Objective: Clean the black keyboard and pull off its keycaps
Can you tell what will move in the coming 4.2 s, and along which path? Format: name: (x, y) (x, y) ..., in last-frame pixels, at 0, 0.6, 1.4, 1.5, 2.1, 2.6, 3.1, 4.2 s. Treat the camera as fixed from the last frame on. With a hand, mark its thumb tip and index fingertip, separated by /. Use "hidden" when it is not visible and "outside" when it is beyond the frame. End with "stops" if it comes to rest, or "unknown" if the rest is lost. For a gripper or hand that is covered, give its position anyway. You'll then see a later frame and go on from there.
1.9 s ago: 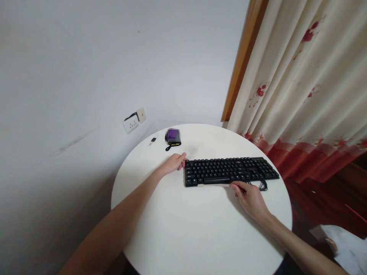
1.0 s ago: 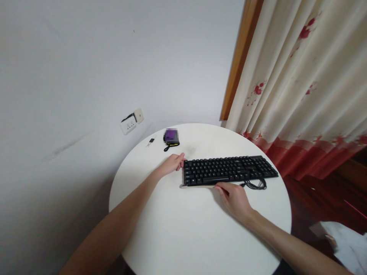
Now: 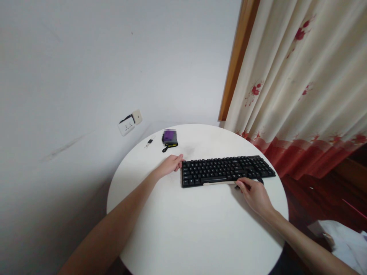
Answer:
thin pale cleaning brush: (222, 183) (243, 180) (275, 178) (279, 177) (305, 173) (291, 177) (293, 184) (279, 176)
right hand: (238, 182)/(237, 184) (258, 178)/(257, 182) (293, 177)/(291, 181) (298, 177)/(296, 181) (324, 179)/(323, 185) (311, 183)/(309, 195) (311, 195)/(311, 207) (286, 183)/(286, 191)

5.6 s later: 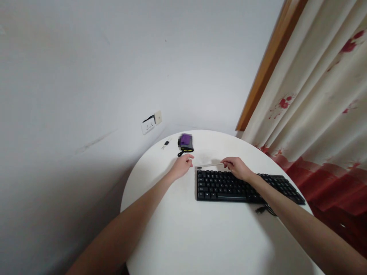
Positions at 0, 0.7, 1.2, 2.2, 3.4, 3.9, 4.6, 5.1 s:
thin pale cleaning brush: (212, 164) (231, 167) (276, 169) (215, 164) (264, 149) (261, 153) stops
left hand: (191, 162)/(194, 159) (192, 164)/(196, 161) (194, 164)/(196, 163) (191, 159)/(193, 159) (195, 162)/(197, 163) (195, 160)/(196, 163) (213, 187)/(215, 162) (235, 206)/(242, 173)
right hand: (226, 163)/(221, 165) (245, 165)/(241, 167) (294, 169)/(286, 169) (231, 163)/(225, 165) (276, 156)/(271, 158) (262, 157)/(267, 158) (269, 162)/(269, 162) (306, 205)/(305, 206)

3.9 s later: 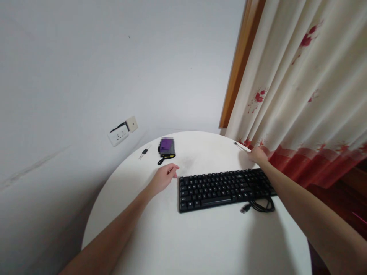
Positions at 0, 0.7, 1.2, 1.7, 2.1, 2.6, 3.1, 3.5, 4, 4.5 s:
black keyboard: (228, 189) (231, 188) (233, 187) (236, 188) (244, 199) (241, 203) stops
purple cloth: (166, 145) (166, 145) (166, 145) (166, 145) (166, 145) (166, 145) (166, 145) (166, 145) (166, 144) (180, 158)
coiled black keyboard cable: (261, 204) (261, 204) (261, 204) (269, 207) (310, 190) (289, 178) hidden hidden hidden hidden
left hand: (177, 169)/(179, 170) (197, 196)/(197, 168) (222, 213)/(226, 175) (228, 206)/(232, 168) (221, 215)/(237, 175) (219, 215)/(230, 176) (224, 223)/(229, 180) (161, 150)/(162, 147) (169, 151)/(166, 149) (176, 149)/(176, 154)
right hand: (246, 153)/(250, 153) (252, 157)/(252, 157) (288, 196)/(287, 197) (274, 204)/(277, 208) (306, 186)/(306, 185) (289, 175)/(283, 172) (246, 158)/(241, 156) (225, 163)/(220, 163) (225, 166)/(221, 166) (216, 171)/(213, 165)

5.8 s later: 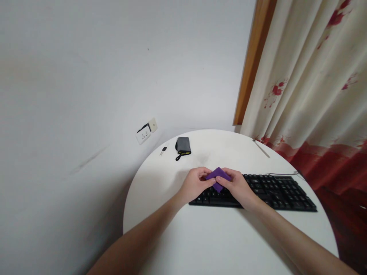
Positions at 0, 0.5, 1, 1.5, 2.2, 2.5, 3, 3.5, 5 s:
purple cloth: (218, 179) (230, 169) (201, 178) (204, 181) (198, 199) (207, 180) (194, 213) (211, 182) (213, 174)
left hand: (216, 179)/(215, 176) (197, 175)/(197, 180) (196, 179)/(197, 182) stops
right hand: (216, 177)/(217, 173) (229, 169)/(230, 166) (205, 181)/(199, 178) (208, 183)/(201, 180) (201, 201)/(195, 202) (209, 184)/(202, 179) (198, 214)/(192, 216) (213, 184)/(207, 180) (213, 179)/(207, 174)

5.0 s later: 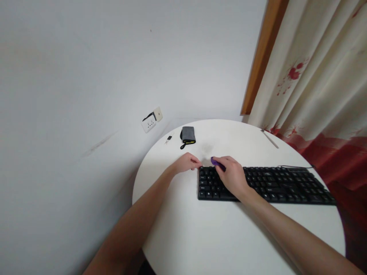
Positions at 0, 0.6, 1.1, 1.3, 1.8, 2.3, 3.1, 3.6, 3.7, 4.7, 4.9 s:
purple cloth: (216, 162) (198, 196) (208, 178) (205, 187) (210, 175) (203, 187) (205, 169) (201, 197) (202, 199) (214, 178) (224, 164)
right hand: (216, 167)/(210, 162) (201, 196)/(192, 197) (211, 179)/(202, 178) (206, 186)/(197, 185) (214, 177)/(207, 174) (205, 188)/(197, 186) (205, 172)/(199, 169) (203, 197)/(195, 201) (204, 200)/(196, 204) (213, 176)/(207, 174) (224, 167)/(219, 165)

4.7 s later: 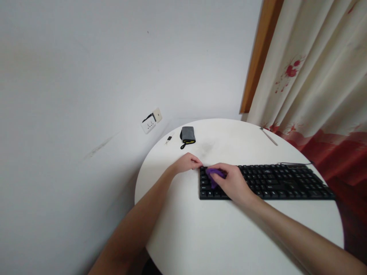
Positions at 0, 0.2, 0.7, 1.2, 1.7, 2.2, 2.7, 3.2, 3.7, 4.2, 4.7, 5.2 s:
purple cloth: (214, 176) (224, 163) (204, 199) (218, 169) (220, 169) (211, 185) (232, 159) (206, 194) (227, 163) (203, 197) (224, 169) (210, 188)
right hand: (213, 175)/(208, 172) (224, 165)/(219, 164) (204, 200)/(198, 202) (220, 171)/(215, 170) (217, 172)/(213, 171) (214, 184)/(209, 185) (231, 160)/(228, 159) (207, 194)/(204, 198) (225, 165)/(222, 165) (203, 197)/(201, 199) (228, 170)/(226, 172) (209, 187)/(208, 190)

